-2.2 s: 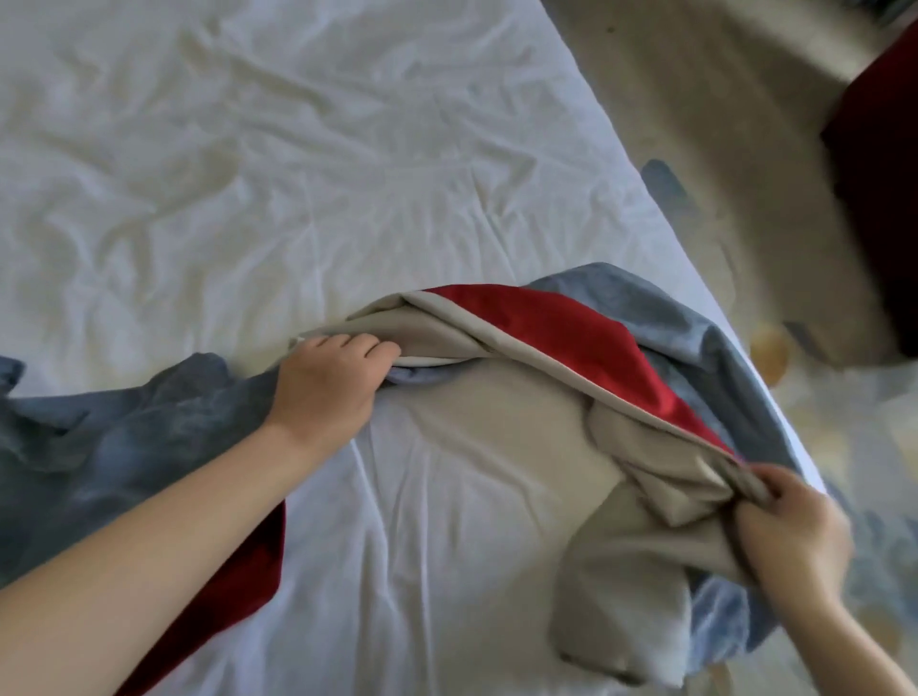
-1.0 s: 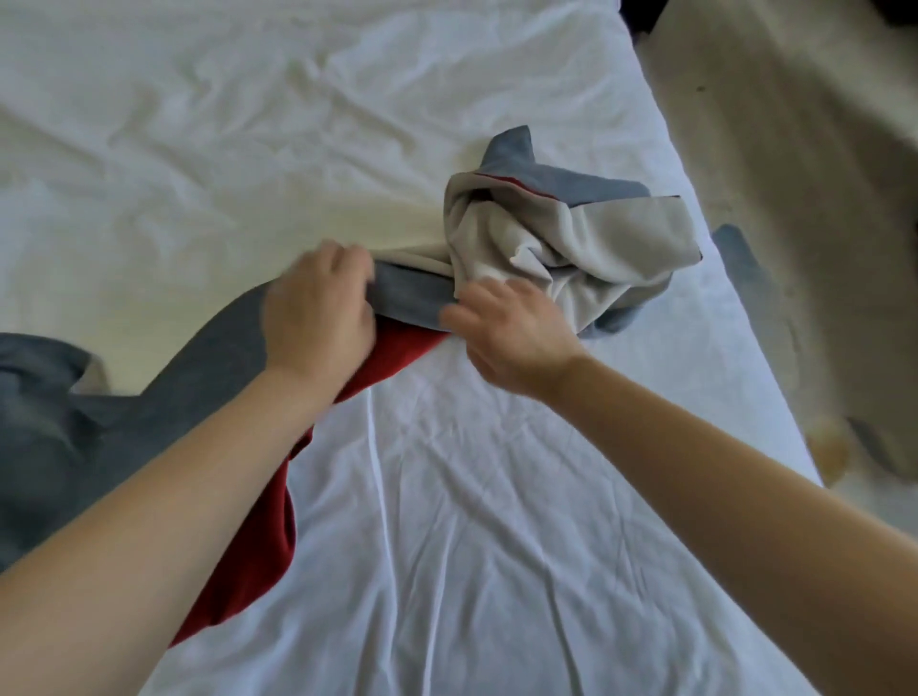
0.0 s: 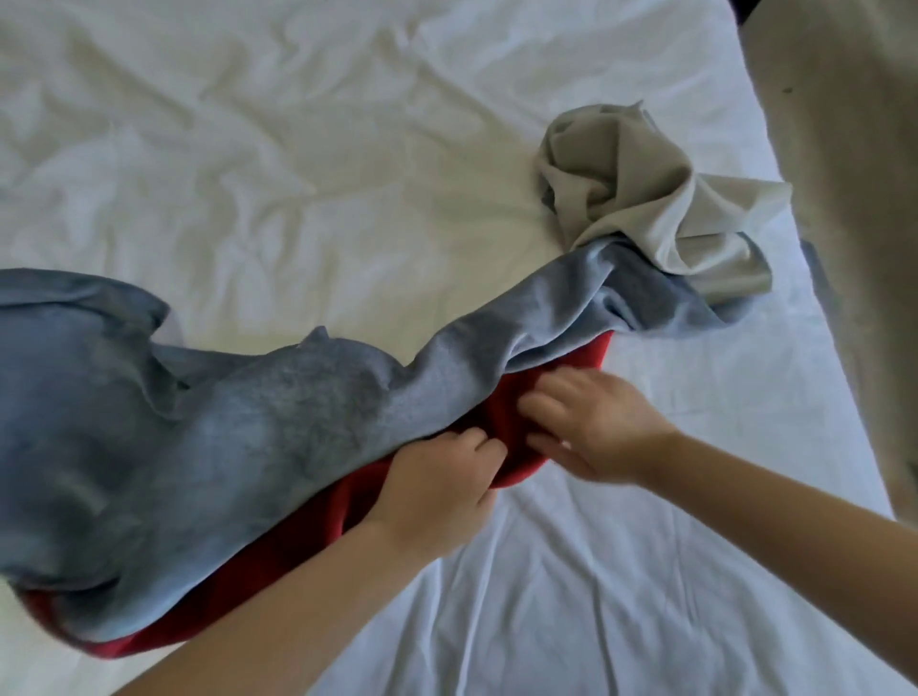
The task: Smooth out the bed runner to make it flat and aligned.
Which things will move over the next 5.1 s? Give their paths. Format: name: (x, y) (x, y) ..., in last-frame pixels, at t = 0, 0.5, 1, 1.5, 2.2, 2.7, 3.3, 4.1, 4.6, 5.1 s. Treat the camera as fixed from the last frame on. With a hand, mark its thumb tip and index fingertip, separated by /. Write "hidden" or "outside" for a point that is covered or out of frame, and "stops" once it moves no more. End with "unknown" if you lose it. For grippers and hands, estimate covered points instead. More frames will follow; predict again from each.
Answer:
blue-grey bed runner with red stripe: (366, 399) (375, 464) (367, 520) (280, 478) (326, 451) (350, 460) (388, 500) (509, 463) (663, 545) (665, 541)
left hand: (483, 493)/(482, 478) (539, 567)/(531, 576) outside (387, 521)/(418, 484) (215, 314)/(240, 276) outside/(473, 681) outside (811, 492)/(812, 467) (784, 379)/(806, 371) (851, 408)/(823, 366)
right hand: (529, 424)/(537, 406) (629, 460)/(623, 463) outside (567, 581)/(521, 514) (461, 328)/(427, 286) (647, 580)/(658, 541) outside/(793, 689) (727, 477)/(729, 488) (882, 479)/(833, 503) (865, 443)/(849, 462)

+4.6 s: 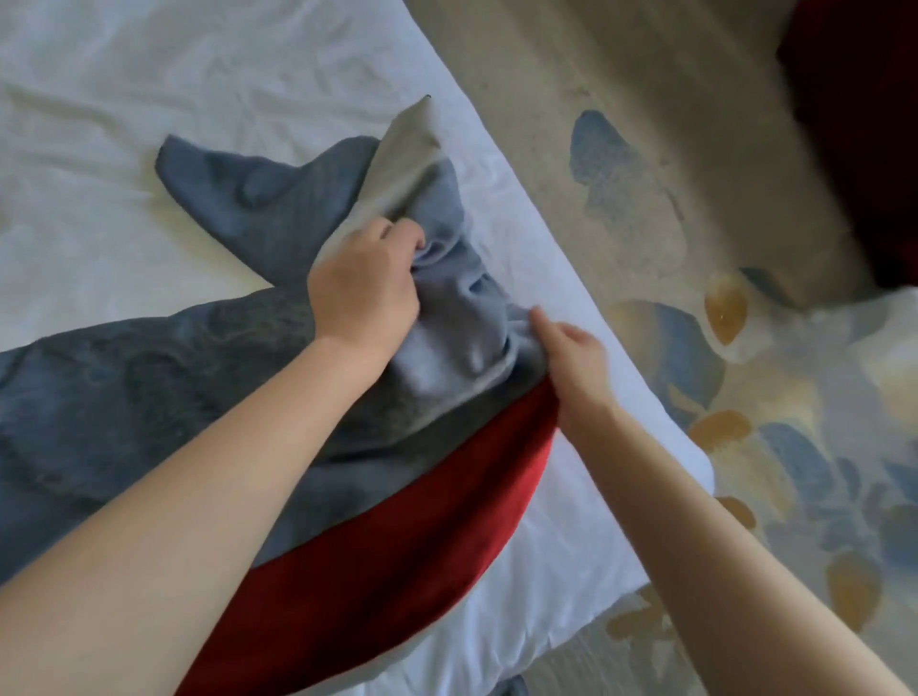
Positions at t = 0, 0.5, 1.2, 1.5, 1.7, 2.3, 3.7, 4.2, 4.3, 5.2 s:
blue-grey bed runner with red stripe: (351, 452) (372, 445) (395, 435) (410, 427) (418, 412) (438, 414) (488, 396) (476, 409) (471, 413) (352, 426)
left hand: (389, 259)/(408, 244) (455, 260)/(419, 233) (457, 277)/(433, 245) (489, 244)/(468, 212) (481, 232)/(476, 212) (532, 256)/(516, 209) (594, 137)/(606, 129) (539, 309)/(531, 280) (529, 330)/(523, 295) (557, 445)/(567, 435)
right hand: (532, 308)/(525, 345) (527, 281)/(528, 304) (587, 288)/(592, 285) (547, 285)/(542, 292) (631, 257)/(610, 246) (556, 287)/(555, 282) (841, 259)/(826, 268) (680, 342)/(686, 351) (649, 374)/(648, 395) (639, 376)/(625, 353)

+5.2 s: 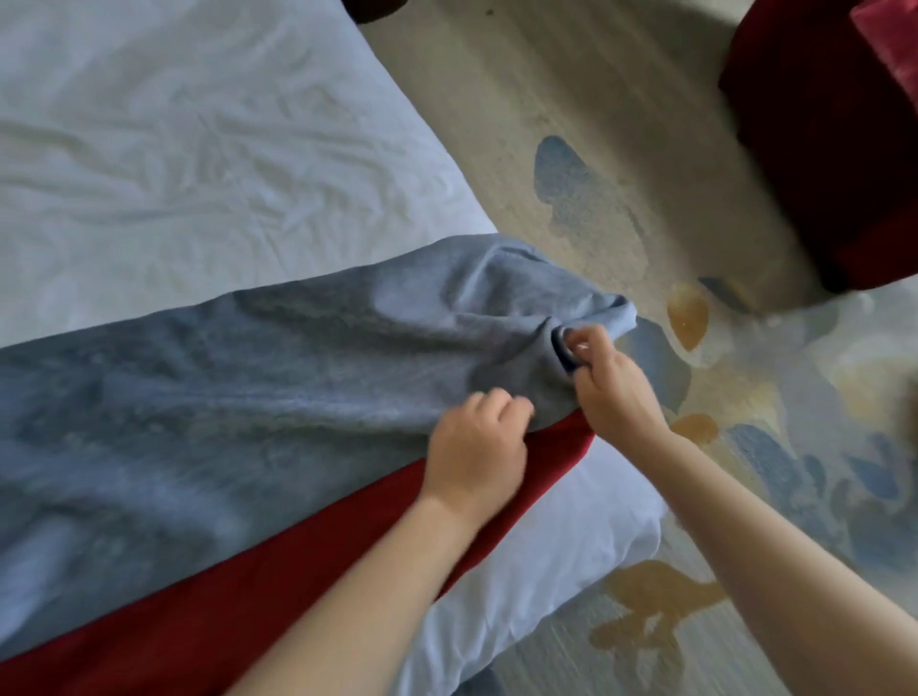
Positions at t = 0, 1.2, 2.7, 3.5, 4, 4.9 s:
blue-grey bed runner with red stripe: (308, 423) (352, 465) (265, 466) (109, 451) (198, 387) (150, 409)
left hand: (507, 434)/(517, 423) (531, 498)/(520, 497) (538, 443)/(503, 409) (238, 360)/(232, 375) (329, 319)/(334, 300) (278, 316)/(261, 341)
right hand: (584, 367)/(571, 346) (581, 424)/(568, 422) (557, 386)/(568, 356) (333, 303)/(329, 300) (463, 271)/(440, 257) (464, 211)/(456, 202)

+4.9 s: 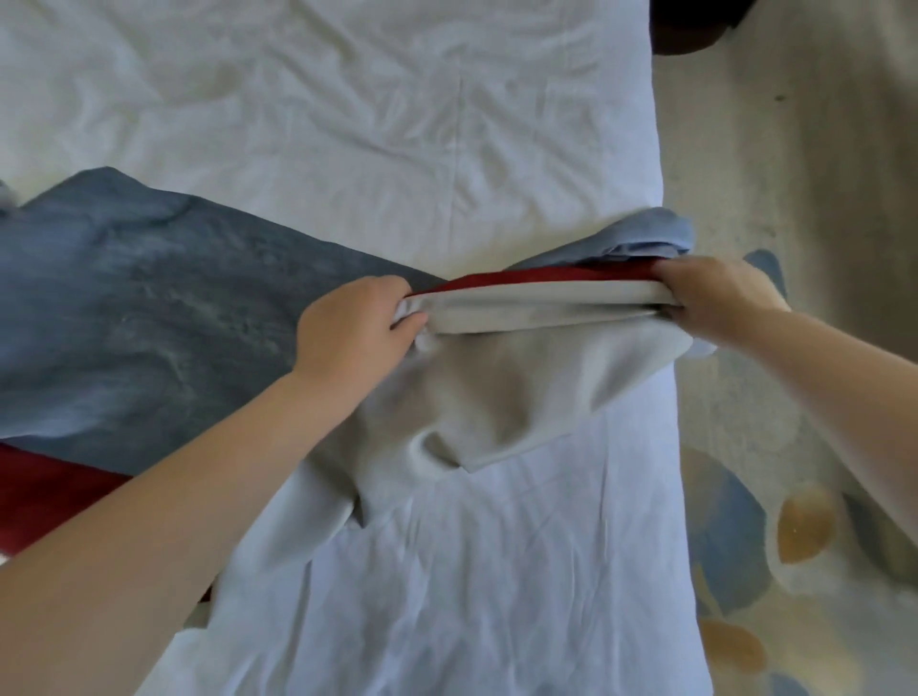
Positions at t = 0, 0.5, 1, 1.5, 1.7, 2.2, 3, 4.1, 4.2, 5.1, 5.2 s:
blue-grey bed runner with red stripe: (265, 323) (299, 378) (358, 506) (427, 529) (416, 540) (334, 520) (443, 451) (396, 387) (392, 380) (331, 380) (325, 385)
left hand: (419, 307)/(390, 323) (509, 471)/(476, 474) outside/(591, 673) outside outside outside (486, 320)/(516, 308) (440, 263)/(398, 245) (408, 248)/(363, 230) (475, 364)/(490, 340) (496, 406)/(503, 377)
right hand: (655, 302)/(651, 288) (804, 450)/(775, 439) (656, 692)/(642, 622) outside outside outside (633, 324)/(608, 312) (609, 308)/(618, 288) (572, 273)/(592, 252) (558, 381)/(550, 328) (559, 409)/(549, 356)

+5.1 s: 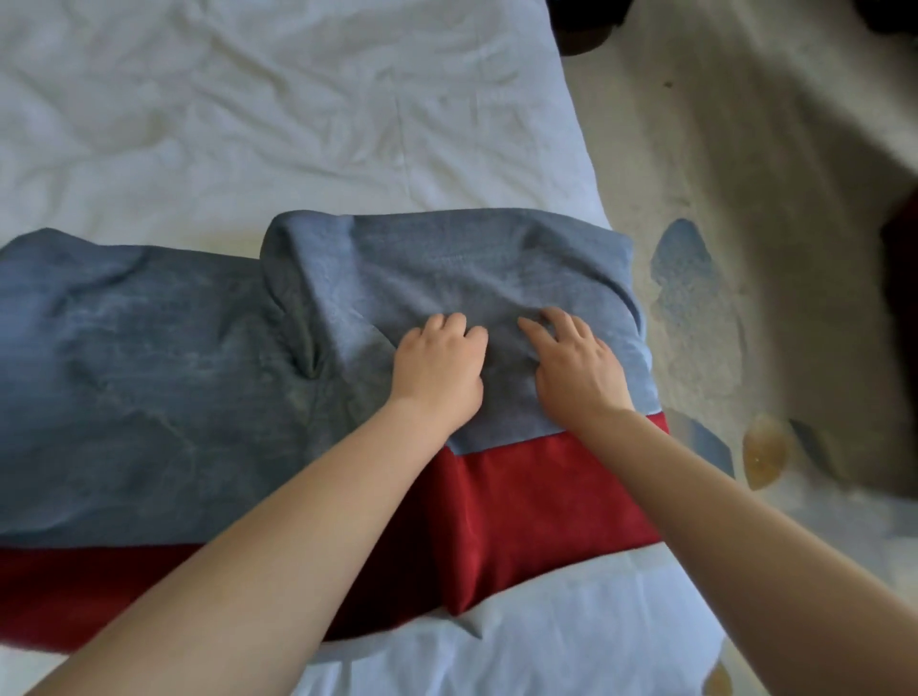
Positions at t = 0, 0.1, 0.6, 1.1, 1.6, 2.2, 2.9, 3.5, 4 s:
blue-grey bed runner with red stripe: (330, 402) (327, 407) (346, 442) (368, 471) (334, 471) (183, 469) (63, 463) (311, 421) (355, 406)
left hand: (467, 359)/(475, 335) (495, 393)/(495, 366) (553, 581)/(554, 512) (387, 649)/(427, 594) outside/(431, 636) (159, 615)/(202, 552) outside (287, 257)/(322, 225) (359, 275)/(347, 266)
right hand: (543, 362)/(526, 315) (549, 387)/(530, 340) (609, 590)/(593, 516) (565, 642)/(524, 614) (620, 677)/(602, 659) (257, 644)/(246, 571) outside (486, 252)/(461, 242) (481, 261)/(484, 245)

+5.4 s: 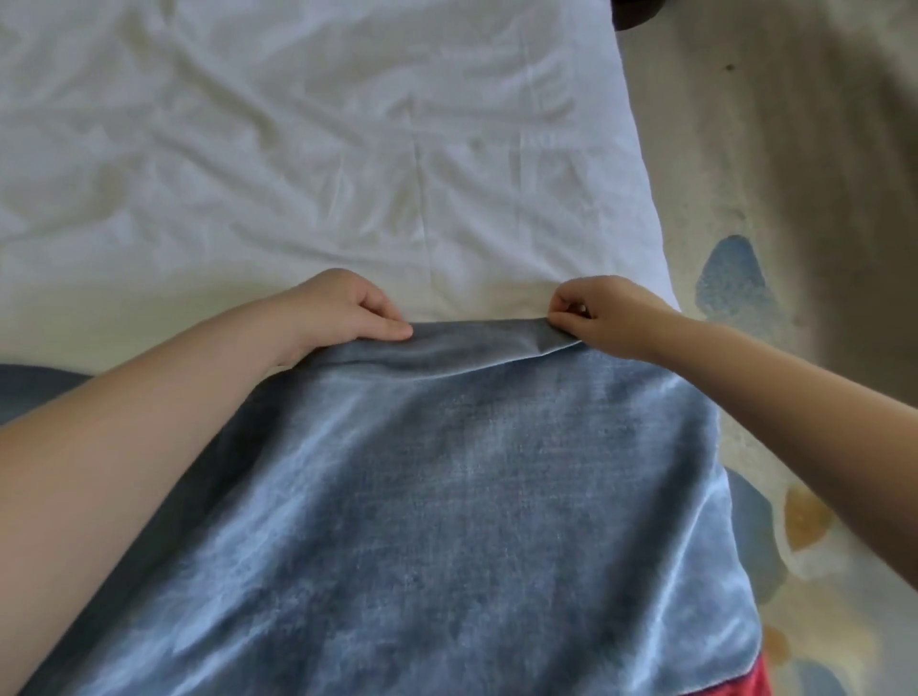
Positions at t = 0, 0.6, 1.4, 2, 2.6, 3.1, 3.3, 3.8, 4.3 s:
blue-grey bed runner with red stripe: (394, 531) (410, 509) (244, 621) (271, 695) outside outside outside outside outside
left hand: (414, 333)/(402, 340) (396, 288)/(382, 296) (458, 565)/(425, 466) outside outside outside outside outside outside
right hand: (551, 316)/(559, 330) (608, 295)/(623, 289) (551, 523)/(558, 437) outside outside outside outside outside outside

